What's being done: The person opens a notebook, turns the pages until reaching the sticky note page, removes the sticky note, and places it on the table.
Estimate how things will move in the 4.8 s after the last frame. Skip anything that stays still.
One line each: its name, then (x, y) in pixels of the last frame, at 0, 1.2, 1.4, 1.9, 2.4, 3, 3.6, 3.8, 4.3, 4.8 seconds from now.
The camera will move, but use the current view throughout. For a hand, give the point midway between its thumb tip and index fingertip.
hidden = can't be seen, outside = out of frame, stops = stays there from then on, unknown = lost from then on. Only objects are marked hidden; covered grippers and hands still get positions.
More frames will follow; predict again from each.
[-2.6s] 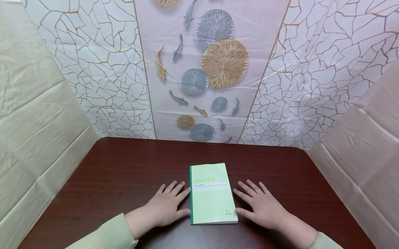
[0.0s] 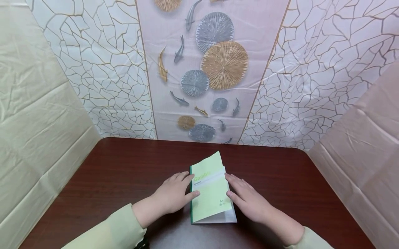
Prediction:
green-covered lined notebook: (211, 191) (206, 195) (205, 194) (203, 193) (199, 193) (195, 192) stops
left hand: (200, 183) (206, 166) (203, 166) (189, 166) (178, 168) (166, 170) (171, 184) (179, 190) (190, 193) (201, 199)
right hand: (229, 182) (210, 184) (212, 187) (226, 193) (231, 193) stops

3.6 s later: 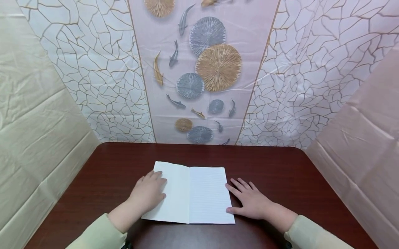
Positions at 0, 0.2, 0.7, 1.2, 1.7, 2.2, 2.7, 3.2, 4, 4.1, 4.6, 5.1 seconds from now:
green-covered lined notebook: (191, 194) (191, 195) (191, 195) (192, 195) (192, 194) (192, 194) (192, 194) (192, 194) (191, 194) (191, 193) (190, 186) (190, 186)
left hand: (170, 186) (177, 191) (188, 195) (200, 200) unknown

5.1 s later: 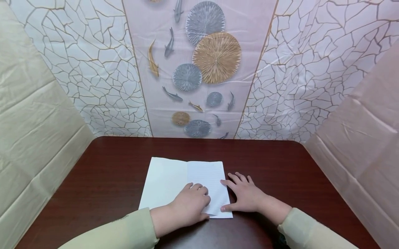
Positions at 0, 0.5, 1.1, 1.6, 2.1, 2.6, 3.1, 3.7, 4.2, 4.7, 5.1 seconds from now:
green-covered lined notebook: (188, 181) (187, 181) (187, 181) (194, 186) (189, 188) stops
left hand: (210, 210) (209, 209) (205, 202) (199, 194) (179, 184) (158, 191) (149, 202) (148, 213) (148, 213) (154, 206) (170, 196)

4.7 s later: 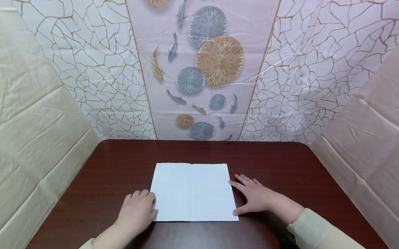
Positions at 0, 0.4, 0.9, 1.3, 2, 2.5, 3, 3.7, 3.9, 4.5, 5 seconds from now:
left hand: (159, 207) (174, 198) (198, 201) (203, 202) unknown

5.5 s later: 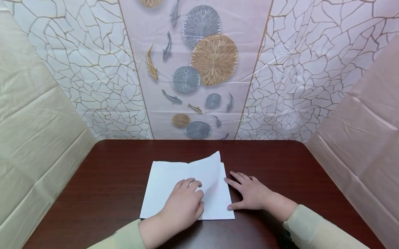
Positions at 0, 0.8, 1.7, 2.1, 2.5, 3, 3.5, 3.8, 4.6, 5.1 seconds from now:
green-covered lined notebook: (190, 180) (188, 190) stops
left hand: (203, 199) (175, 187) (151, 203) (149, 212) (149, 216) (151, 210) (168, 198) (181, 198) (199, 202) (199, 203)

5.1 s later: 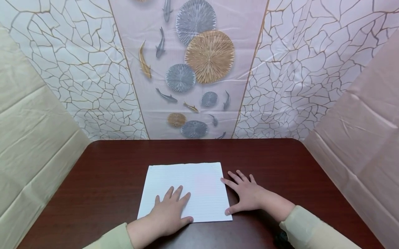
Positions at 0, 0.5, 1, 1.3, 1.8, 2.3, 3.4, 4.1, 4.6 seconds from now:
green-covered lined notebook: (186, 191) (186, 191) (186, 191) (185, 191) (185, 188) (185, 185) (184, 187) (195, 185) (185, 193)

